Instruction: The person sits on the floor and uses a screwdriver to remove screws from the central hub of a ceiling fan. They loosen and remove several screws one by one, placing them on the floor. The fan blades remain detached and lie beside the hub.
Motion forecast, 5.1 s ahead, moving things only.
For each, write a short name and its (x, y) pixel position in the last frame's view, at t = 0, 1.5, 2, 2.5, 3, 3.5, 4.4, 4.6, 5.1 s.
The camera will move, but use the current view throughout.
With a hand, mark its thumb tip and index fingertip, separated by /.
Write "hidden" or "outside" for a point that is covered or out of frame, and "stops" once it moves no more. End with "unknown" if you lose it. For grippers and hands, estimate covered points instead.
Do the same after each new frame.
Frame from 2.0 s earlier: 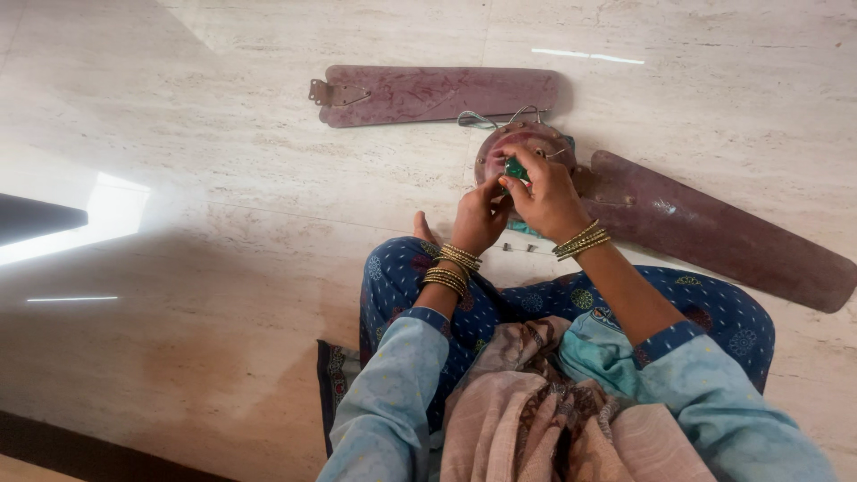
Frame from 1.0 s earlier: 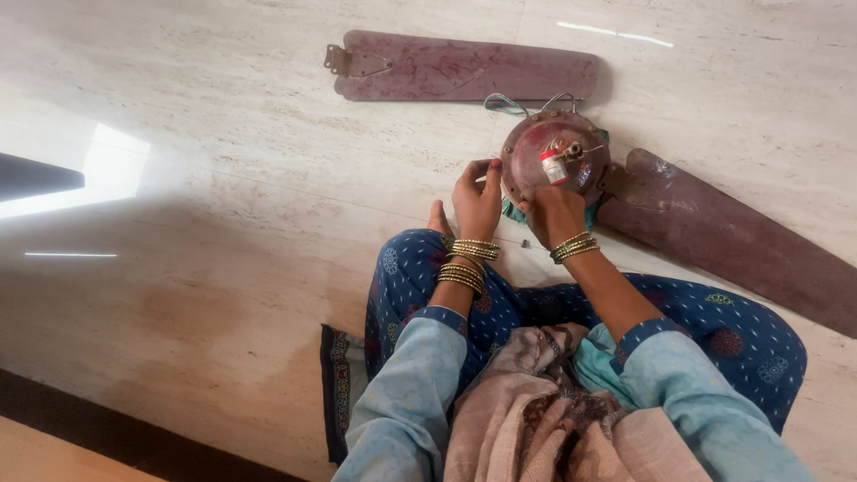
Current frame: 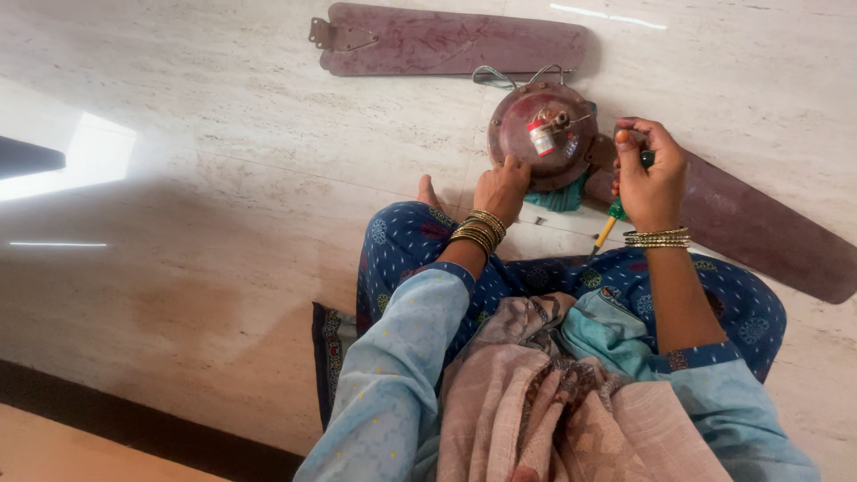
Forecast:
green and yellow screwdriver: (617, 210) (672, 223) (655, 222) (655, 218) (660, 212) (676, 216) (540, 83) (541, 78) (547, 56)
small metal screw: (517, 163) (577, 222) (527, 200) (510, 199) (503, 204) stops
left hand: (518, 177)/(521, 171) (579, 220)/(582, 215) (536, 194)/(527, 194) (523, 199)/(515, 202) (485, 156)/(487, 156) (485, 149)/(473, 143) (486, 167)/(488, 149) (487, 165)/(487, 146) (493, 167)/(488, 158)
right hand: (617, 135)/(616, 131) (745, 192)/(725, 197) (708, 192)/(701, 196) (715, 192)/(699, 195) (714, 205)/(712, 202) (754, 215)/(726, 207) (562, 38)/(568, 35) (556, 33)/(560, 33) (561, 4)/(565, 6)

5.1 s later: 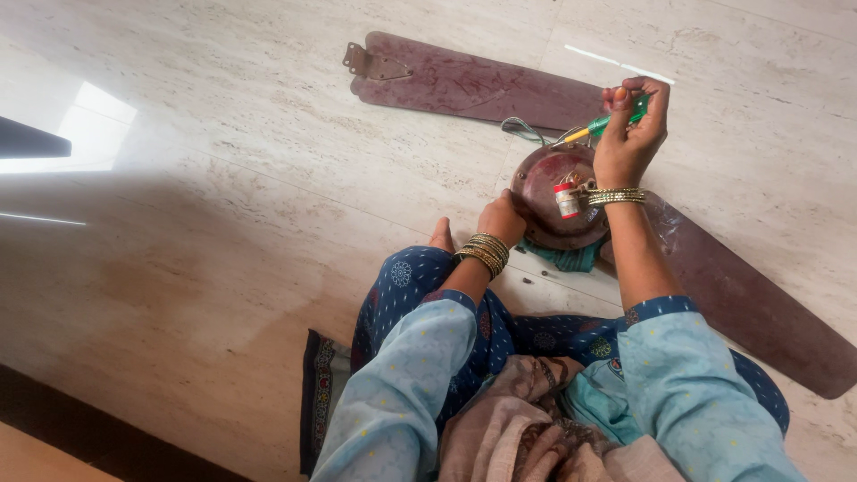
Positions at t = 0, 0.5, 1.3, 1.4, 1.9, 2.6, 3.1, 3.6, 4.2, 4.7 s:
green and yellow screwdriver: (597, 126) (558, 120) (579, 123) (576, 123) (561, 121) (555, 120) (571, 113) (565, 116) (562, 113) (569, 114)
right hand: (620, 84)/(623, 86) (547, 128)/(551, 109) (579, 101)/(598, 97) (577, 102)/(595, 98) (556, 107)/(577, 96) (549, 111)/(559, 100) (571, 92)/(590, 72) (559, 98)/(579, 74) (568, 91)/(578, 71) (581, 88)/(587, 77)

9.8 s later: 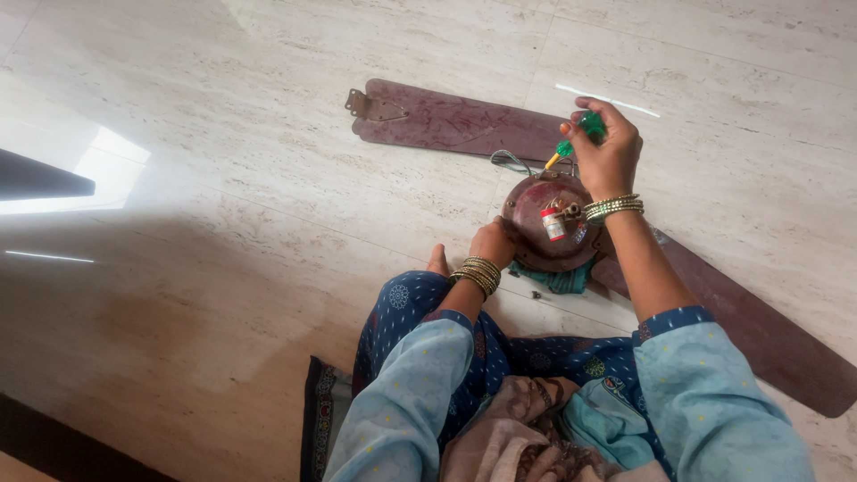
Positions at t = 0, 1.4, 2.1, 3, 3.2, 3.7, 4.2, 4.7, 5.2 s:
green and yellow screwdriver: (566, 146) (738, 218) (759, 334) (750, 332) (748, 333) (733, 336) (729, 336) (698, 307) (701, 307)
small metal screw: (541, 174) hidden (534, 164) (534, 168) (533, 166) (534, 165) (530, 160) (531, 276) (535, 278)
left hand: (507, 237)/(501, 229) (514, 194)/(519, 177) (525, 176)/(517, 172) (530, 166)/(515, 177) (527, 176)/(526, 172) (536, 163)/(514, 172) (533, 158)/(517, 163) (531, 285)/(525, 279) (526, 254)/(521, 250)
right hand: (567, 128)/(579, 107) (741, 178)/(750, 171) (794, 294)/(814, 296) (791, 289)/(808, 295) (790, 290)/(807, 296) (790, 313)/(792, 316) (784, 310)/(786, 312) (749, 301)/(749, 306) (744, 288)/(754, 291)

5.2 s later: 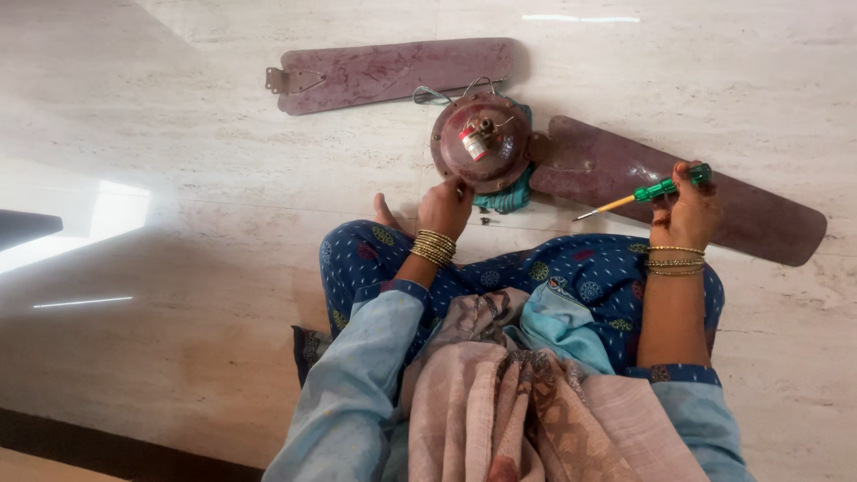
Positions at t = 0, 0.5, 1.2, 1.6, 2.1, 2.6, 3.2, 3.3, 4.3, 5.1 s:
green and yellow screwdriver: (645, 194) (508, 61) (480, 54) (479, 57) (466, 56) (463, 54) (464, 54) (467, 53) (521, 68) (529, 69)
left hand: (468, 189)/(464, 186) (478, 191)/(426, 149) stops
right hand: (681, 162)/(693, 162) (515, 45)/(528, 27) (483, 36)/(494, 19) (481, 38)/(494, 22) (458, 31)/(476, 25) (448, 29)/(474, 25) (462, 40)/(465, 21) (464, 38)/(470, 19) (522, 52)/(532, 47) (531, 53)/(540, 46)

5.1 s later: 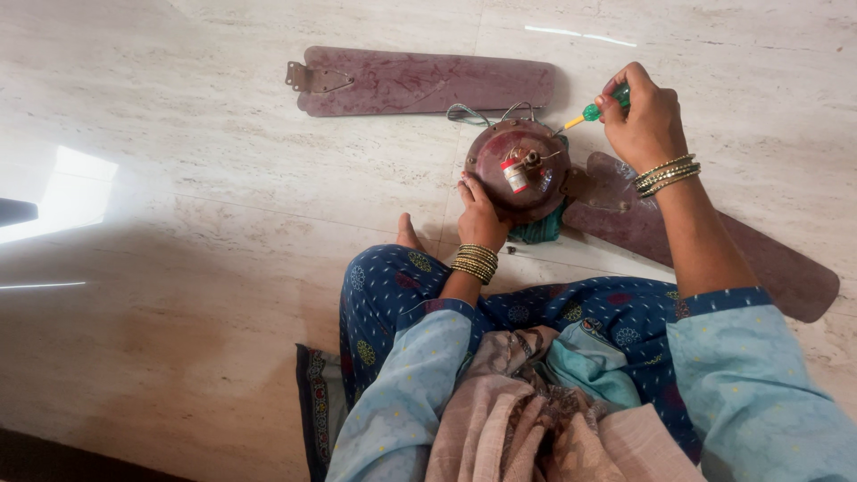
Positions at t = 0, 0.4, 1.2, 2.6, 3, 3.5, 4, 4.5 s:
green and yellow screwdriver: (593, 112) (592, 112) (568, 118) (543, 94) (533, 100) (541, 97) (536, 102) (532, 96)
right hand: (599, 97)/(609, 92) (599, 97)/(610, 93) (577, 115)/(569, 114) (538, 88)/(549, 73) (536, 83)/(551, 76) (539, 85)/(556, 76) (530, 92)/(546, 78) (521, 95)/(533, 85)

